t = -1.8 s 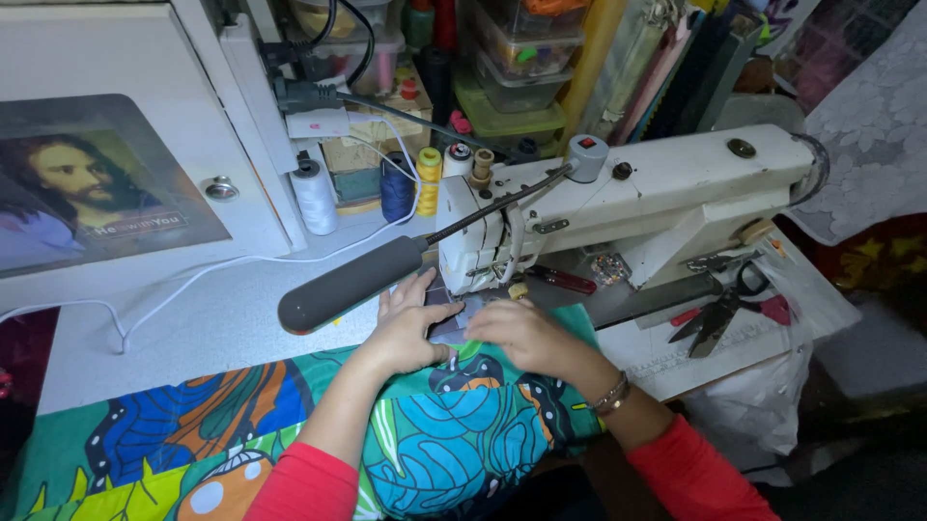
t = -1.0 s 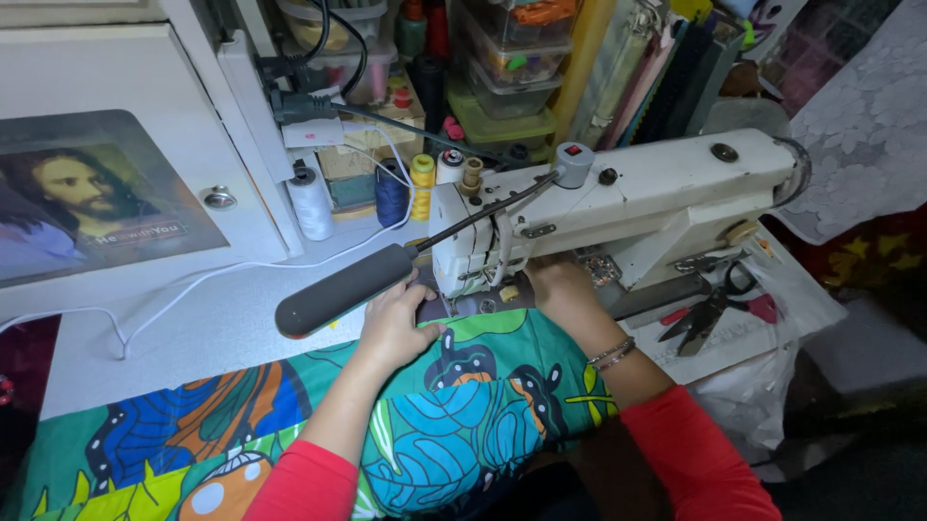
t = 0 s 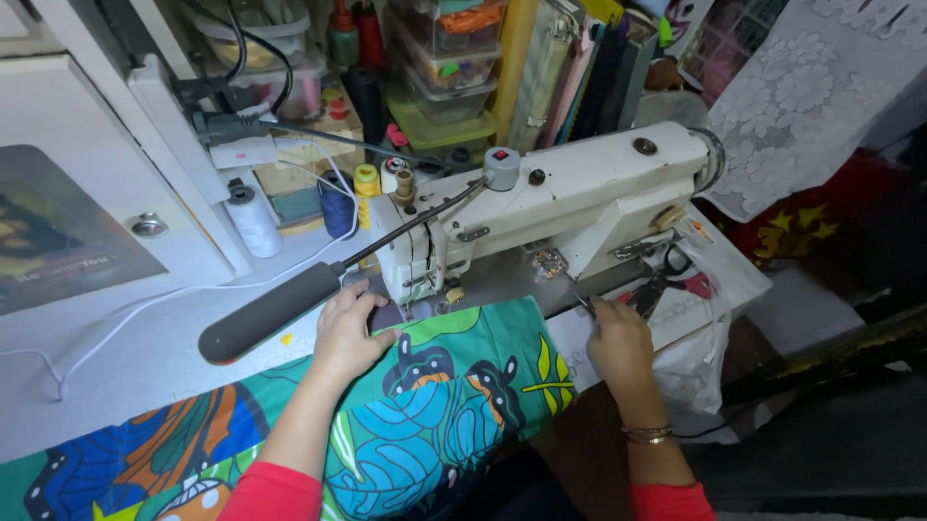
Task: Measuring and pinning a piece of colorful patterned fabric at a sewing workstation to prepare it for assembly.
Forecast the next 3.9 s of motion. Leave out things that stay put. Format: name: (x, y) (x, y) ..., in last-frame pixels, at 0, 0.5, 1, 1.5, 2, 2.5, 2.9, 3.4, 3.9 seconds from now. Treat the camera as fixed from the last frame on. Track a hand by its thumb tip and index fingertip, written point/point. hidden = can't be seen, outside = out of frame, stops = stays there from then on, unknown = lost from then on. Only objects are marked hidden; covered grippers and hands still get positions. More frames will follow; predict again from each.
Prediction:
green butterfly-patterned fabric: (340, 423) (324, 438) (304, 441) (282, 471) (281, 462) (298, 446) (317, 421) (320, 419) (309, 429)
red thread snips: (584, 298) (613, 346) stops
left hand: (395, 333)/(385, 305) (388, 329)/(378, 300) (340, 295)/(314, 265) (174, 443)/(117, 426) (175, 400)/(128, 381) (212, 373)/(179, 349) (314, 298)/(312, 276) (295, 284)/(295, 276) (91, 436)/(99, 417)
right hand: (602, 320)/(592, 300) (424, 360)/(429, 318) (426, 331)/(432, 304) (432, 308)/(437, 271) (425, 281)/(430, 269) (457, 281)/(450, 268) (400, 304)/(420, 292) (418, 305)/(427, 275) (420, 291)/(417, 255)

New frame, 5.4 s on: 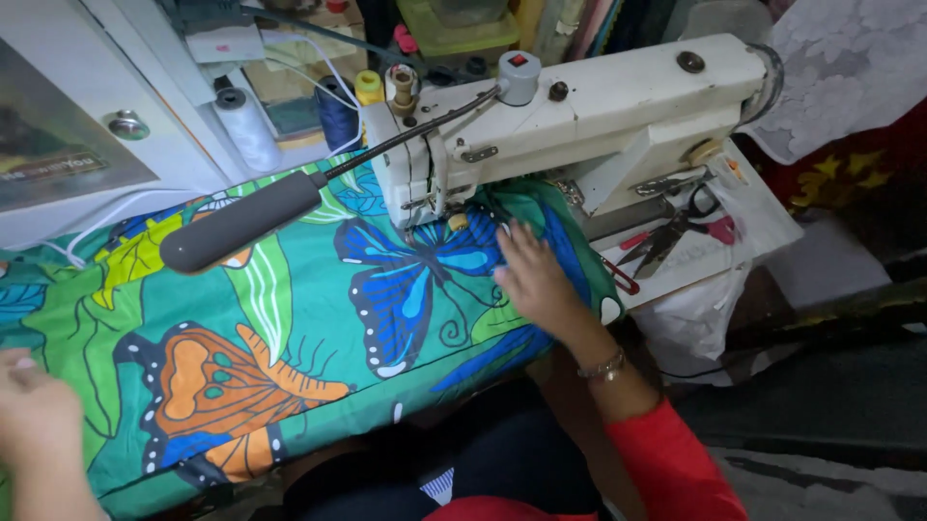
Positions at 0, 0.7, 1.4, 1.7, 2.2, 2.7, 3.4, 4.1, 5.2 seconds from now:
green butterfly-patterned fabric: (297, 326) (300, 332) (310, 316) (314, 321) (296, 307) (295, 323) (297, 328) (304, 319) (303, 318)
right hand: (497, 266)/(499, 228) (444, 300)/(432, 256) (439, 200)/(441, 181) (417, 216)/(429, 188) (442, 313)/(435, 265) (425, 424)/(415, 409) (408, 396)/(402, 392) (483, 422)/(466, 413) (490, 442)/(483, 447)

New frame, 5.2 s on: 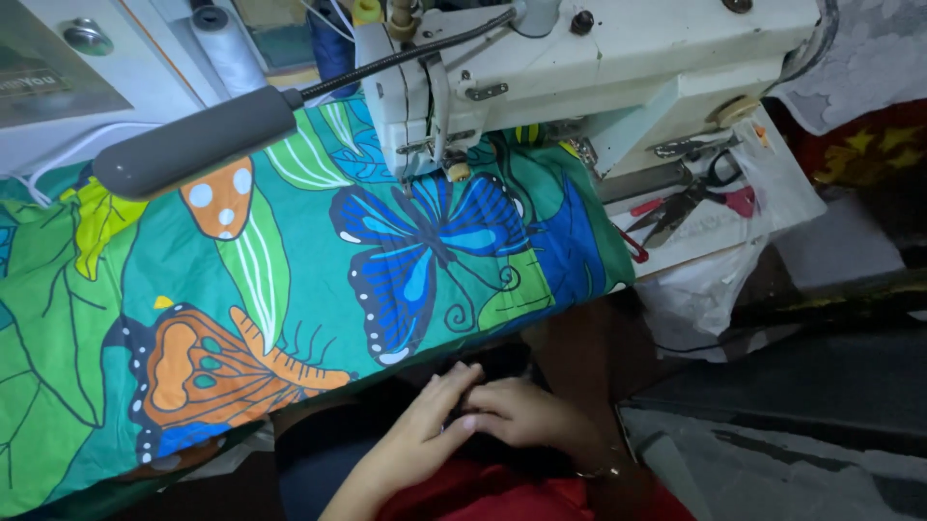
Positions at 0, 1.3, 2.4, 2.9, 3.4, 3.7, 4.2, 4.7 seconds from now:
beige measuring tape: hidden (495, 320) (462, 364) (454, 315) (469, 314) (474, 316) (487, 313) (478, 317)
left hand: (475, 418)/(482, 379) (363, 362)/(371, 352) (438, 372)/(433, 370) (380, 333)/(369, 342) (372, 345)/(368, 341) (375, 352)/(369, 346) (392, 351)/(406, 342) (422, 371)/(411, 342)
right hand: (480, 413)/(473, 416) (612, 290)/(612, 281) (492, 349)/(491, 357) (527, 296)/(550, 295) (557, 291)/(560, 289) (566, 281)/(568, 283) (568, 285)/(584, 281) (568, 286)/(582, 280)

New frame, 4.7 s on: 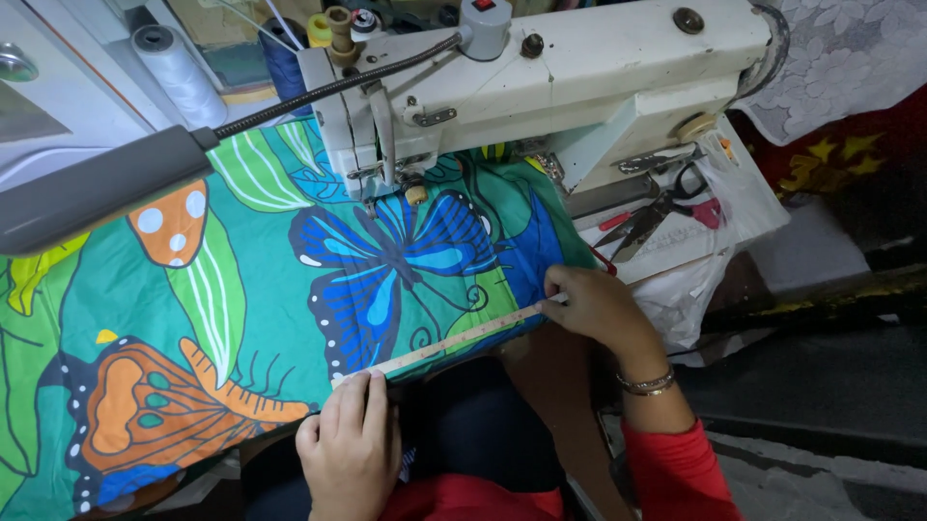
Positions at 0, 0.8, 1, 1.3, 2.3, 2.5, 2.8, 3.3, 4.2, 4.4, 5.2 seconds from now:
beige measuring tape: (449, 343) (445, 342) (443, 342) (444, 345) (463, 332) (463, 331) (431, 349) hidden hidden hidden hidden
left hand: (390, 402)/(378, 372) (406, 411)/(387, 371) (408, 412)/(387, 371) (409, 413)/(389, 372) (411, 410)/(394, 368) (407, 408)/(395, 365) (408, 404)/(401, 365) (429, 402)/(422, 369) (425, 410)/(416, 371) (424, 411)/(412, 374) (424, 401)/(412, 365)
right hand: (540, 308)/(554, 301) (541, 306)/(553, 303) (539, 305)/(550, 303) (540, 306)/(547, 303) (551, 298)/(561, 295) (546, 295)/(556, 288) (369, 297)/(376, 287) (176, 319)/(134, 318) (359, 377)/(357, 376) stops

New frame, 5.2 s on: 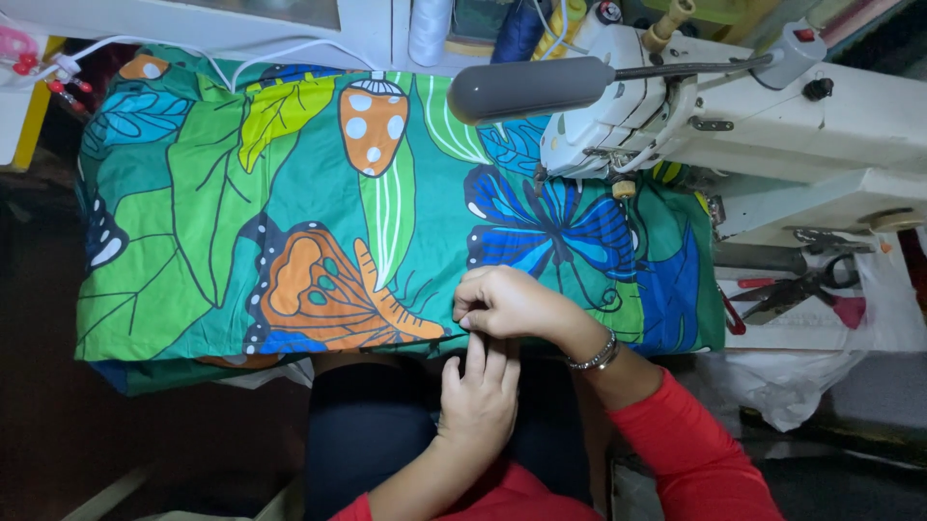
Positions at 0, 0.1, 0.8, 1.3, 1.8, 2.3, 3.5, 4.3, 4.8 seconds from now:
beige measuring tape: hidden hidden (538, 340) (486, 366) (429, 345) (447, 337) (451, 335) (470, 339) (366, 332)
small yellow tailor's chalk: hidden hidden (465, 294) (473, 287) (469, 329) hidden hidden (551, 241) (584, 247)
left hand: (511, 375)/(513, 338) (510, 377)/(515, 341) (500, 337)/(504, 339) (432, 351)/(444, 346) (463, 306)/(420, 291) (465, 298)/(426, 279) (468, 294)/(429, 277) (462, 279)/(437, 280) (272, 263)/(240, 236)
right hand: (466, 323)/(466, 323) (465, 322)/(463, 321) (465, 295)/(463, 289) (473, 287)/(467, 278) (471, 328)/(465, 323) (473, 315)/(472, 316) (474, 315)/(477, 318) (554, 240)/(550, 231) (585, 246)/(581, 235)

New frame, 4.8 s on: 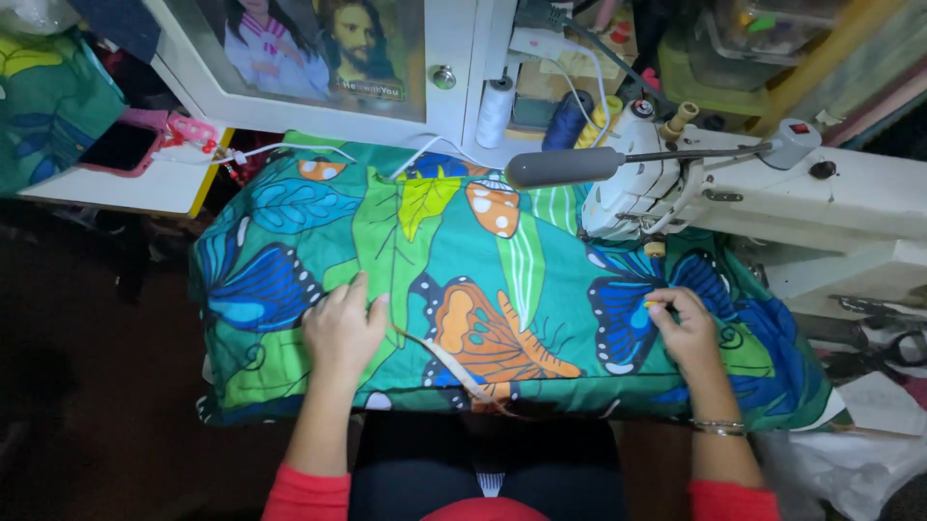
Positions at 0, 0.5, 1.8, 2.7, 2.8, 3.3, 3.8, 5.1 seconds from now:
green butterfly-patterned fabric: (485, 289) (493, 297) (473, 282) (436, 288) (436, 288) (432, 286) (431, 285) (441, 288)
beige measuring tape: (452, 365) (511, 339) (321, 302) (277, 340) (275, 342) (273, 342) (279, 339) (307, 339)
small yellow tailor's chalk: (650, 304) (504, 276) hidden (415, 274) stops
left hand: (383, 298)/(362, 274) (451, 267)/(439, 245) (290, 257)/(291, 246) (230, 346)/(234, 338) (231, 350)/(234, 338) (240, 360)/(233, 339) (234, 358)/(230, 338) (220, 357)/(231, 334)
right hand: (651, 304)/(648, 293) (505, 280)/(495, 276) (356, 325)/(352, 294) (348, 353)/(327, 343) (349, 352)/(327, 344) (347, 346)/(329, 338) (337, 355)/(329, 339) (398, 358)/(390, 358)

